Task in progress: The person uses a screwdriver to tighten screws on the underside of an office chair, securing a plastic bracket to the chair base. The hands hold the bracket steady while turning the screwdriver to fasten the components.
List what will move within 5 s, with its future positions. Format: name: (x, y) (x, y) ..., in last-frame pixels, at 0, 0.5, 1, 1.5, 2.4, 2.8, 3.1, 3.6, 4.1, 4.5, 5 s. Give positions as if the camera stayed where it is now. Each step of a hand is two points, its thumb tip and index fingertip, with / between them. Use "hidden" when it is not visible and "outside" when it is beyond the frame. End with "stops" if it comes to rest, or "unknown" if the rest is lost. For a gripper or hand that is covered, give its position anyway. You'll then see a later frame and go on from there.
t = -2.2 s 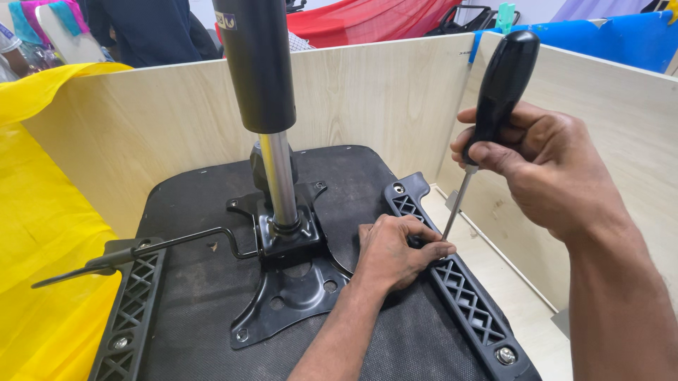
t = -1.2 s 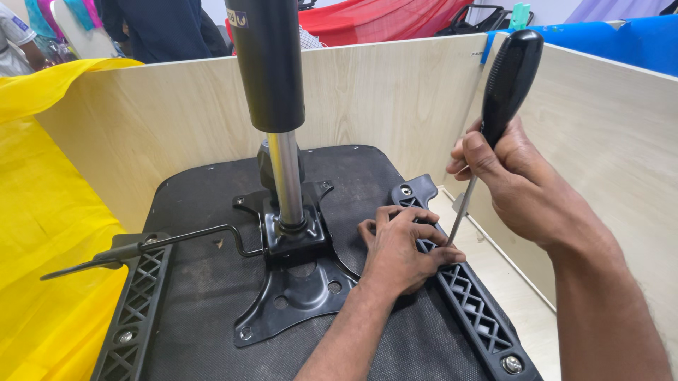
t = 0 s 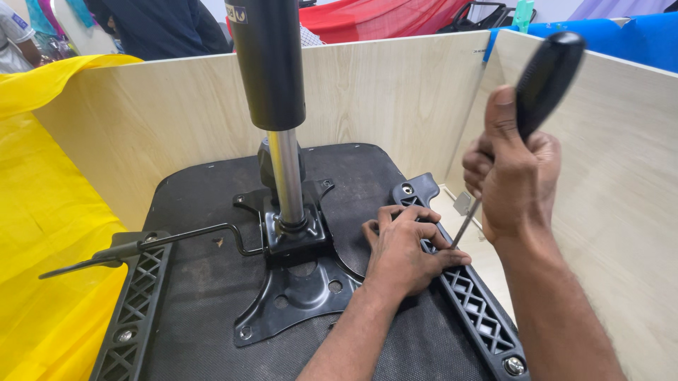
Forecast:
black-handled screwdriver: (529, 114) (496, 110) (532, 109) (518, 104) (481, 86) (505, 103) (496, 85) (499, 103) (480, 100) (475, 110) (472, 104)
left hand: (470, 265)/(445, 257) (457, 253)/(454, 244) (469, 259)/(451, 246) (470, 254)/(451, 244) (470, 255)/(443, 251) (464, 253)/(459, 251) (450, 249)/(452, 243) (463, 255)/(450, 246) (460, 254)/(447, 244) (471, 260)/(444, 254) (472, 261)/(445, 256)
right hand: (506, 95)/(497, 157) (460, 107)/(468, 116) (498, 79)/(502, 133) (488, 78)/(488, 103) (477, 98)/(454, 110) (567, 74)/(486, 131) (487, 91)/(459, 106) (547, 92)/(486, 144) (506, 97)/(461, 120) (537, 109)/(455, 149) (439, 98)/(444, 113)

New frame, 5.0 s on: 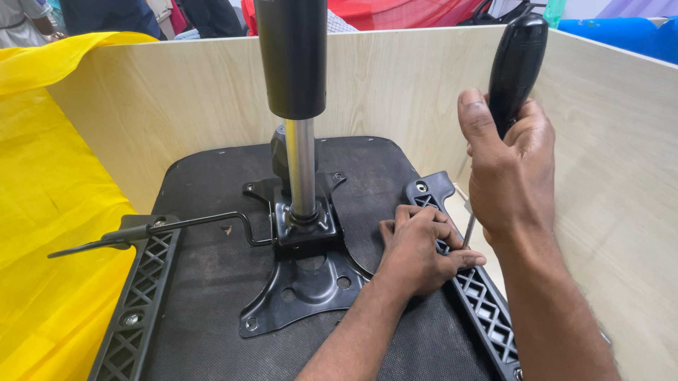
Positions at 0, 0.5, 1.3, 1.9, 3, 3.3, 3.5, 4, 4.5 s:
black-handled screwdriver: (505, 103) (518, 103) (537, 108) (498, 105) (532, 101) (508, 104) (492, 108) (482, 112) (482, 109)
left hand: (487, 268)/(458, 260) (471, 255)/(467, 251) (476, 258)/(462, 246) (484, 261)/(457, 250) (483, 262)/(467, 251) (485, 263)/(470, 251) (482, 260)/(469, 251) stops
right hand: (470, 94)/(473, 111) (479, 82)/(485, 125) (509, 105)/(511, 126) (470, 122)/(481, 139) (494, 118)/(521, 124) (480, 127)/(492, 125) (465, 136)/(482, 137) (461, 145)/(467, 142) (462, 142)/(468, 139)

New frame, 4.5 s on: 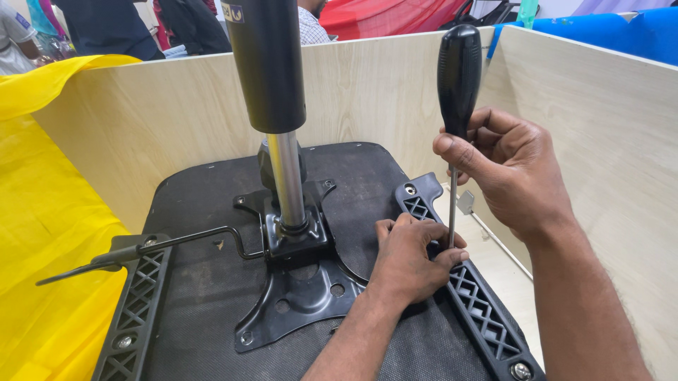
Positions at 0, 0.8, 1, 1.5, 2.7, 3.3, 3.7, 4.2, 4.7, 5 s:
black-handled screwdriver: (457, 111) (484, 107) (491, 105) (486, 110) (479, 107) (491, 109) (485, 109) (503, 108) (487, 114) (475, 116)
left hand: (469, 258)/(461, 254) (454, 259)/(464, 253) (464, 260)/(464, 249) (475, 262)/(464, 251) (465, 258)/(461, 254) (453, 261)/(461, 257) (459, 256)/(458, 253) (463, 258)/(460, 251) (452, 258)/(460, 253) (456, 257)/(459, 253)
right hand: (441, 145)/(446, 141) (452, 141)/(456, 133) (461, 136)/(462, 129) (456, 141)/(462, 132) (450, 149)/(459, 129) (462, 148)/(465, 129) (468, 155)/(462, 118) (476, 147)/(481, 120) (460, 163)/(462, 131) (457, 163)/(455, 136)

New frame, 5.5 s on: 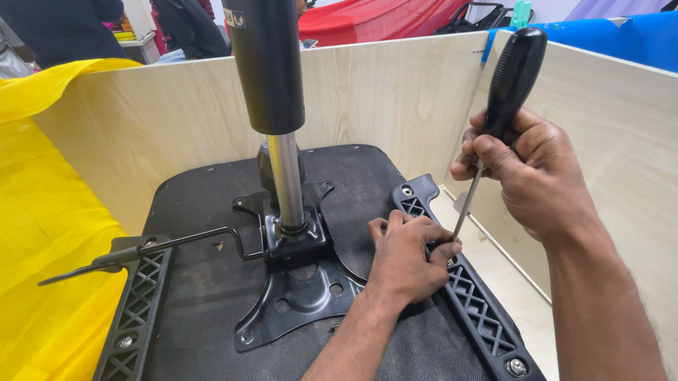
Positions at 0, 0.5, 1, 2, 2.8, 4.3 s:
black-handled screwdriver: (501, 111) (505, 111) (496, 110) (479, 118) (473, 130) (496, 118)
left hand: (458, 251)/(453, 249) (421, 258)/(446, 247) (456, 264)/(446, 255) (455, 261)/(447, 259) (458, 265)/(448, 259) (461, 262)/(457, 255)
right hand: (475, 137)/(467, 126) (481, 138)/(476, 124) (470, 142)/(468, 123) (460, 159)/(454, 134) (451, 177)/(452, 151) (465, 162)/(475, 129)

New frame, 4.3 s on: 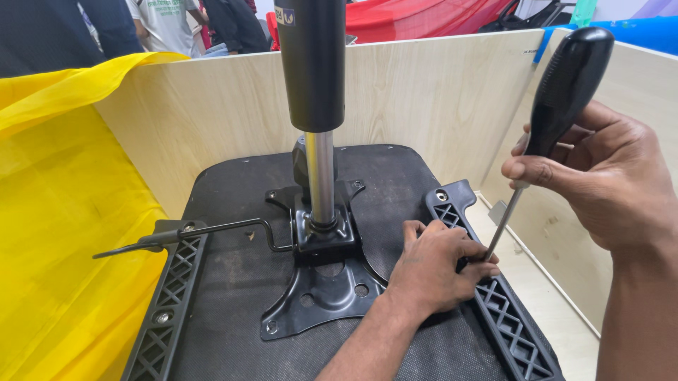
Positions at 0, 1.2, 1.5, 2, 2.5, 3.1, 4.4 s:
right hand: (511, 171)/(524, 137) (517, 175)/(515, 149) (518, 166)/(521, 141) (524, 170)/(516, 136) (513, 183)/(523, 152) (525, 173)/(520, 152) (519, 166)/(514, 134)

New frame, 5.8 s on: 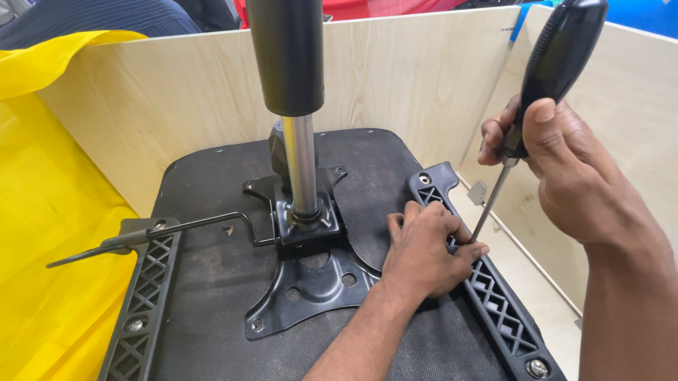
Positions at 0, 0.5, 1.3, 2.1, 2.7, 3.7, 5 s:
black-handled screwdriver: (533, 97) (521, 107) (545, 102) (550, 89) (525, 100) (514, 103) (521, 90)
left hand: (488, 255)/(467, 254) (492, 248)/(475, 246) (490, 253)/(472, 236) (482, 247)/(474, 244) (485, 250)/(473, 246) (488, 248)/(484, 247) (492, 252)/(481, 242)
right hand: (534, 107)/(500, 125) (493, 142)/(505, 123) (507, 123)/(511, 122) (539, 106)/(521, 102) (506, 126)/(506, 114) (521, 120)/(491, 109) (497, 109)/(507, 90)

